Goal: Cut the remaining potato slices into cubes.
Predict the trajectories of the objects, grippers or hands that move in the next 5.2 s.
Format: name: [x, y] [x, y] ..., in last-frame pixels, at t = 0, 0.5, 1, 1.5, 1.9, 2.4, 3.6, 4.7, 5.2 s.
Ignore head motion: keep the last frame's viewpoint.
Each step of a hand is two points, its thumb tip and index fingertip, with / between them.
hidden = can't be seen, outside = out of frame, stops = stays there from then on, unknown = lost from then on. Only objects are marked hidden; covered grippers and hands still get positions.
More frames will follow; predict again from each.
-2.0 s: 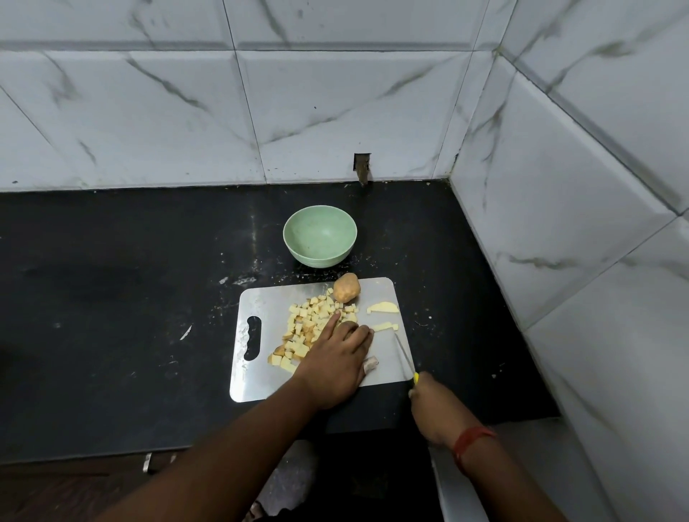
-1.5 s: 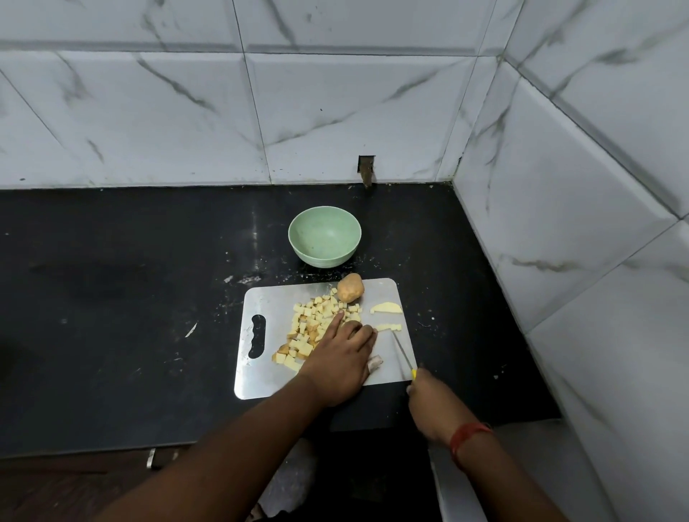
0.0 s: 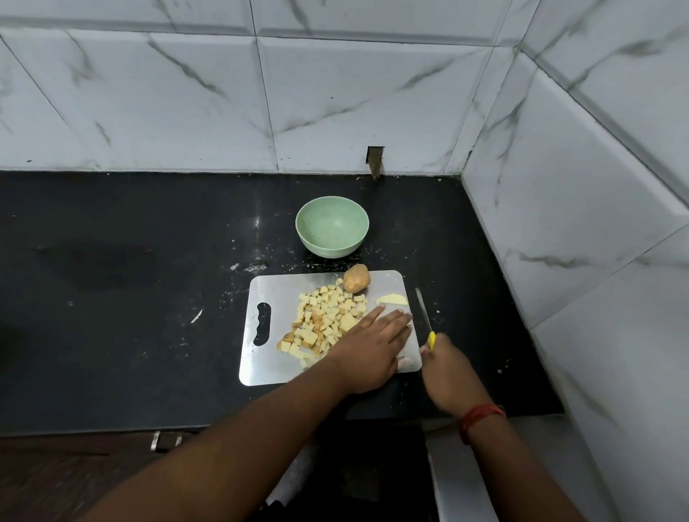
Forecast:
yellow-handled knife: [426, 322] [434, 317] [433, 319] [434, 320] [436, 322] [427, 327] [404, 333] [404, 334] [398, 338]
left hand: [405, 356]/[406, 323] [385, 351]/[376, 325] [398, 336]/[385, 305] [401, 323]/[392, 295] [405, 327]/[394, 297] [396, 340]/[385, 312] [389, 343]/[380, 313] [388, 343]/[378, 313] [388, 337]/[378, 313]
right hand: [423, 346]/[427, 352] [433, 339]/[434, 347] [433, 341]/[435, 349] [433, 344]/[435, 353] [434, 343]/[437, 350] [428, 347]/[431, 354] [412, 359]/[410, 356] [411, 361]/[411, 361] [410, 370]/[406, 367]

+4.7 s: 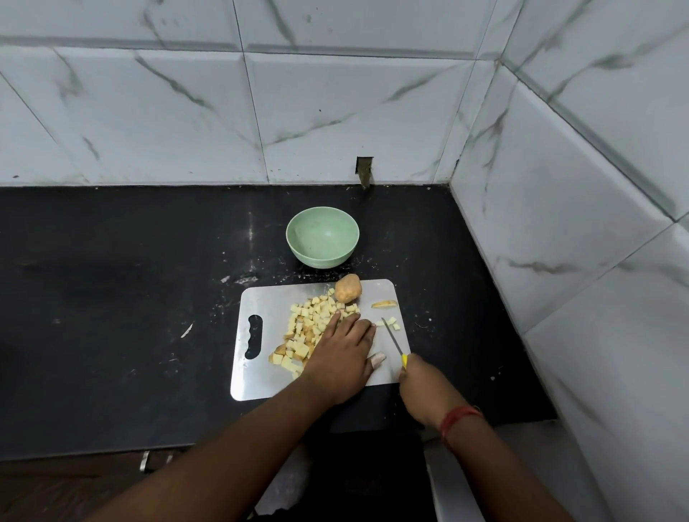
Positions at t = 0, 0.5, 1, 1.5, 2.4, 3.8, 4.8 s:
yellow-handled knife: [396, 343] [390, 347] [435, 349] [424, 348] [415, 351] [401, 344] [394, 342]
half-moon potato slice: [384, 305] [384, 305] [385, 304] [386, 304] [384, 321] stops
left hand: [380, 352]/[370, 323] [381, 346]/[371, 323] [400, 344]/[395, 320] [386, 346]/[377, 311] [383, 349]/[375, 319] [378, 352]/[370, 322] [377, 348]/[369, 323]
right hand: [404, 370]/[404, 371] [403, 380]/[399, 377] [428, 374]/[437, 388] [418, 370]/[427, 383] [415, 370]/[422, 381] [410, 371]/[409, 370] [401, 370]/[402, 371]

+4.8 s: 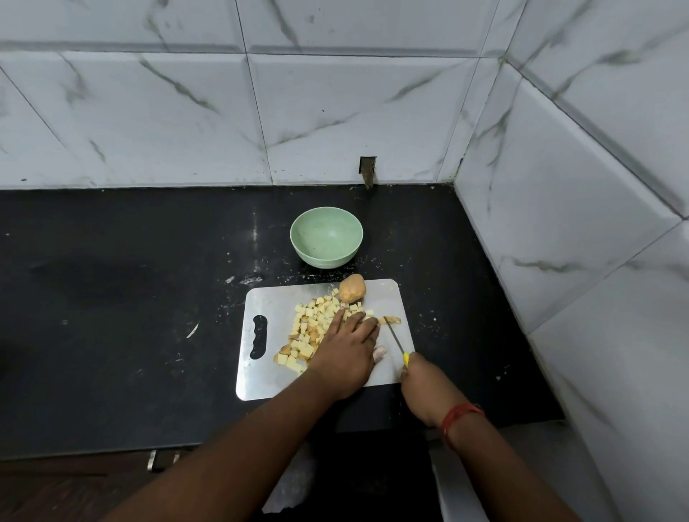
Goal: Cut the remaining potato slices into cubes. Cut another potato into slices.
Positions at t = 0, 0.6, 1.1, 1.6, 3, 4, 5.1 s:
yellow-handled knife: [398, 342] [392, 340] [412, 357] [447, 336] [350, 283] [361, 307] [347, 298]
left hand: [381, 348]/[374, 323] [382, 346]/[373, 322] [381, 342]/[372, 325] [399, 347]/[385, 314] [309, 322]/[302, 301] [353, 354]/[350, 338] [307, 325]/[304, 313]
right hand: [406, 370]/[406, 370] [401, 370]/[400, 368] [413, 380]/[417, 388] [441, 361]/[447, 372] [343, 304]/[339, 293] [368, 328]/[359, 321] [349, 313]/[340, 303]

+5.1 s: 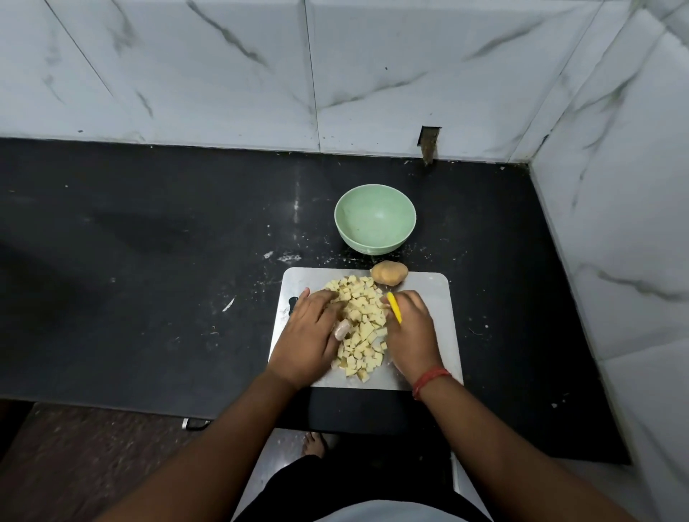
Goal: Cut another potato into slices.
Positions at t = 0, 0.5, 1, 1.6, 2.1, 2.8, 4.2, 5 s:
yellow-handled knife: [390, 292] [355, 317] [419, 266] [463, 254] [437, 261] [440, 264] [455, 295] [428, 321]
unpeeled potato: [389, 273] [389, 273] [389, 273] [425, 285] [422, 300] [423, 301] [410, 309] [408, 308]
pile of potato cubes: [362, 324] [355, 333] [361, 340] [345, 305] [371, 340] [344, 316] [342, 303] [342, 303]
left hand: [344, 318]/[342, 302] [339, 299]/[338, 289] [369, 299]/[373, 279] [427, 304]/[432, 289] [382, 297]/[371, 286] [402, 308]/[395, 290] [414, 329]/[407, 303] [409, 336]/[405, 316]
right hand: [390, 308]/[382, 295] [368, 329]/[368, 325] [406, 291]/[402, 295] [443, 275]/[437, 267] [433, 288]/[424, 281] [429, 291]/[423, 281] [439, 328]/[433, 317] [429, 351]/[431, 346]

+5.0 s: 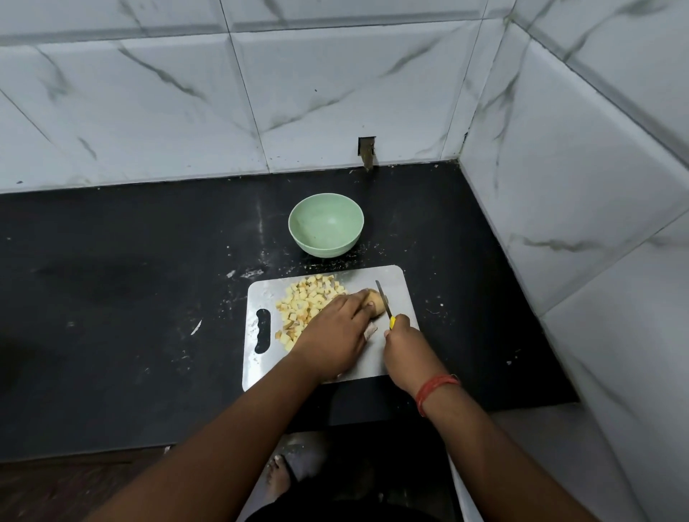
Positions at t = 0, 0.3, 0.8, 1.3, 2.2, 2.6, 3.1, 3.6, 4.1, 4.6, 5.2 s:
yellow-handled knife: [388, 308] [385, 305] [394, 336] [383, 309] [397, 324] [378, 306] [377, 304] [380, 310] [396, 328] [412, 275] [404, 268]
small round potato end slice: hidden hidden [398, 301] [398, 301] [398, 301] [398, 301] [398, 301] [398, 301] [398, 301] [404, 296] [377, 276]
right hand: [392, 334]/[394, 330] [392, 339]/[394, 328] [409, 374]/[407, 366] [392, 344]/[393, 335] [400, 351]/[403, 352] [387, 338]/[390, 329] [388, 334]/[388, 326] [386, 341]/[389, 331] [408, 363]/[406, 359] [401, 299]/[413, 295] [399, 290]/[400, 295]

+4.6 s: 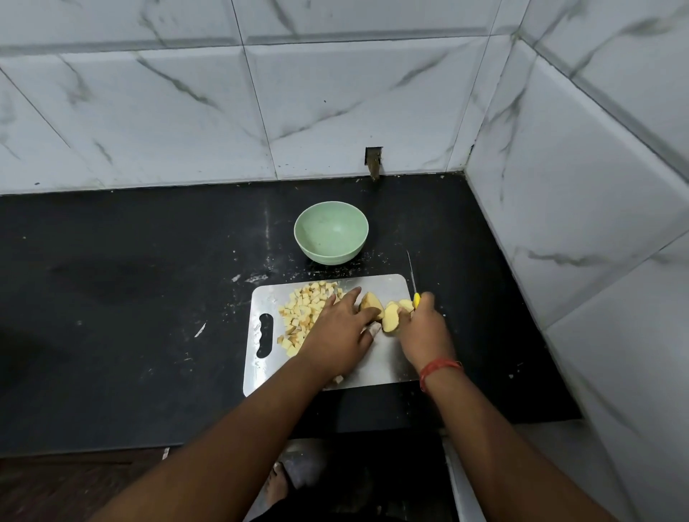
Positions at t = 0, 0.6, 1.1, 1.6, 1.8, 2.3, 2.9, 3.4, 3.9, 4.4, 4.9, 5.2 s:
yellow-handled knife: [415, 284] [407, 278] [401, 316] [414, 306] [425, 310] [408, 341] [415, 367] [402, 349] [420, 373] [401, 352] [414, 375] [400, 355]
unpeeled potato: [370, 306] [372, 315] [382, 343] [392, 336] stops
small round potato end slice: [406, 306] [381, 285] stops
oval potato slices: [391, 316] [382, 305] stops
left hand: [372, 324]/[376, 308] [377, 334]/[374, 317] [388, 362]/[392, 350] [389, 365]/[385, 337] [386, 368]/[391, 332] [388, 365]/[387, 338] [391, 361]/[389, 338] [390, 361]/[388, 337] [388, 362]/[389, 332] [386, 364]/[384, 337] [387, 359]/[385, 330] [385, 359]/[384, 331]
right hand: [403, 308]/[415, 305] [402, 299]/[402, 304] [395, 335]/[397, 343] [410, 336]/[403, 327] [423, 331]/[424, 323] [410, 366]/[414, 368] [421, 399]/[424, 397] [409, 385]/[415, 373] [424, 403]/[427, 409] [407, 386]/[411, 378] [421, 411]/[424, 414] [407, 395]/[410, 383]

